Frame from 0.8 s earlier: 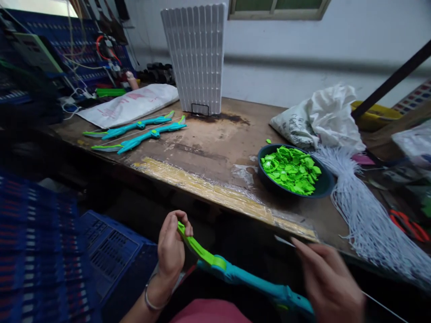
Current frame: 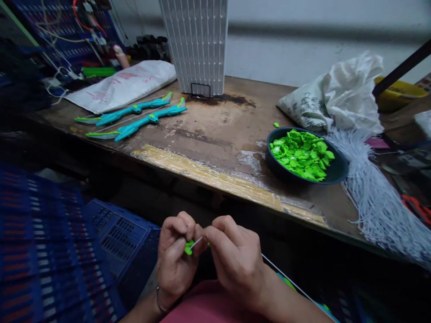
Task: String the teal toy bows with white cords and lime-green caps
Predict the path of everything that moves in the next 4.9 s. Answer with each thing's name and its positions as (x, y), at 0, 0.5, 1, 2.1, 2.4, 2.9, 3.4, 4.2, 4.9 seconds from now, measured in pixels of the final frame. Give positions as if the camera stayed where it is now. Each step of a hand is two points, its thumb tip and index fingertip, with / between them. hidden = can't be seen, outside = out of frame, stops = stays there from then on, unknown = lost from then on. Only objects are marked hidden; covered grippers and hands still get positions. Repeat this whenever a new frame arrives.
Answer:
teal toy bow: (287, 284) (294, 283) (295, 271) (292, 265) (298, 267) (292, 257) (293, 263) (293, 263) (220, 253)
white cord: (283, 275) (288, 270) (317, 266) (306, 245) (311, 250) (290, 231) (290, 235) (290, 234) (271, 226)
left hand: (186, 236)/(184, 236) (167, 234)/(198, 218) (214, 222)/(217, 225) (215, 216)/(216, 221) (218, 219)/(218, 226) (224, 218)/(221, 227) (221, 222)/(221, 232) (221, 220)/(222, 229) (180, 199)/(181, 213)
right hand: (212, 238)/(200, 239) (204, 243)/(194, 233) (236, 211)/(232, 216) (225, 215)/(225, 224) (225, 219)/(229, 222) (234, 222)/(235, 224) (233, 222)/(227, 228) (238, 225)/(233, 229) (227, 245)/(219, 246)

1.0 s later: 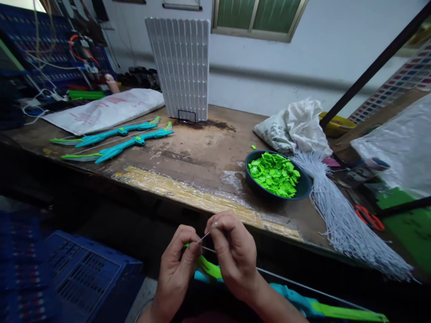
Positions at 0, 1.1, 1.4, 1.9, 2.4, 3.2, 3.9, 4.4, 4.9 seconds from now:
teal toy bow: (276, 291) (274, 285) (279, 286) (274, 276) (274, 283) (275, 283) (204, 282) (166, 192) (148, 148)
white cord: (290, 281) (281, 261) (286, 266) (267, 248) (268, 252) (268, 252) (250, 245) (167, 179) (126, 146)
lime-green cap: hidden (282, 295) (281, 294) (280, 293) (279, 292) (279, 292) hidden hidden (150, 147)
left hand: (195, 245)/(198, 249) (197, 239)/(198, 244) (199, 242)/(200, 250) (206, 241)/(203, 251) (202, 245)/(203, 257) (203, 243)/(204, 253) (162, 225)/(162, 239) unknown
right hand: (213, 232)/(209, 237) (205, 238)/(206, 247) (206, 241)/(209, 244) (215, 244)/(215, 246) (213, 244)/(207, 251) (217, 246)/(213, 252) (206, 269)/(198, 270) (192, 213)/(191, 218) (190, 194)/(191, 200)

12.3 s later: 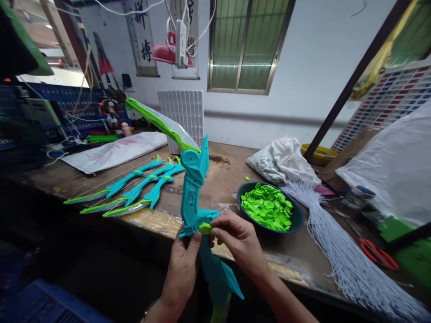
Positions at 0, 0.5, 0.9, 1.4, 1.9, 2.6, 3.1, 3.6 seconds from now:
teal toy bow: (201, 224) (202, 232) (203, 239) (209, 244) (214, 250) (227, 252) (228, 237) (219, 228)
lime-green cap: (205, 228) (207, 231) (208, 240) (212, 244) (217, 252) (229, 253) (229, 237) (215, 227)
left hand: (200, 232)/(200, 225) (207, 237)/(204, 226) (206, 242)/(205, 238) (213, 246)/(212, 246) (216, 251)/(216, 256) (232, 259)/(230, 254) (231, 236)/(231, 242) (216, 223)/(220, 228)
right hand: (210, 230)/(211, 231) (214, 228)/(209, 234) (211, 239)/(208, 234) (213, 245)/(218, 243) (222, 251)/(226, 251) (231, 257)/(243, 256) (299, 240)/(292, 240) (256, 213)/(259, 211)

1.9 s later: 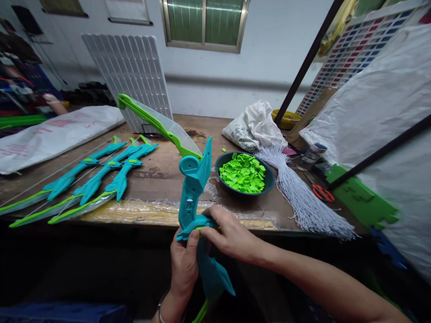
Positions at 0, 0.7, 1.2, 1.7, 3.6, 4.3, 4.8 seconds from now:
teal toy bow: (195, 229) (210, 225) (209, 212) (198, 205) (180, 258) (185, 260) (207, 264)
lime-green cap: (199, 230) (211, 226) (210, 212) (194, 206) hidden hidden hidden
lime-green cap: hidden hidden hidden hidden (187, 251) (193, 250) (214, 252)
left hand: (198, 229)/(199, 232) (215, 231)/(213, 226) (212, 211)/(213, 215) (194, 202)/(200, 205) (168, 244)/(188, 238) (170, 254)/(191, 242) (188, 260)/(205, 244)
right hand: (203, 228)/(208, 226) (213, 230)/(225, 226) (272, 198)/(267, 199) (235, 181)/(238, 180) (199, 262)/(189, 264) (201, 276)/(195, 261) (206, 281)/(220, 270)

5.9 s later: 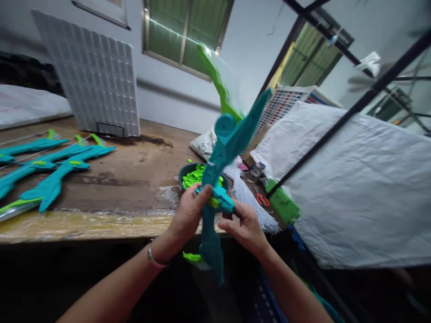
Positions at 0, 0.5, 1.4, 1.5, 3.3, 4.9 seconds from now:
teal toy bow: (215, 197) (195, 184) (178, 225) (177, 236) hidden hidden
white cord: hidden hidden (247, 215) (247, 216) (231, 277) (221, 277)
lime-green cap: (214, 203) (197, 185) (178, 224) (175, 235) hidden hidden
left hand: (210, 182)/(213, 188) (204, 174)/(192, 178) (185, 227)/(180, 213) (179, 236)/(181, 227) unknown
right hand: (216, 219)/(225, 222) (235, 214)/(234, 215) (243, 215)/(246, 215) (244, 213)/(246, 215) (247, 228)/(245, 229) (226, 218)/(225, 217)

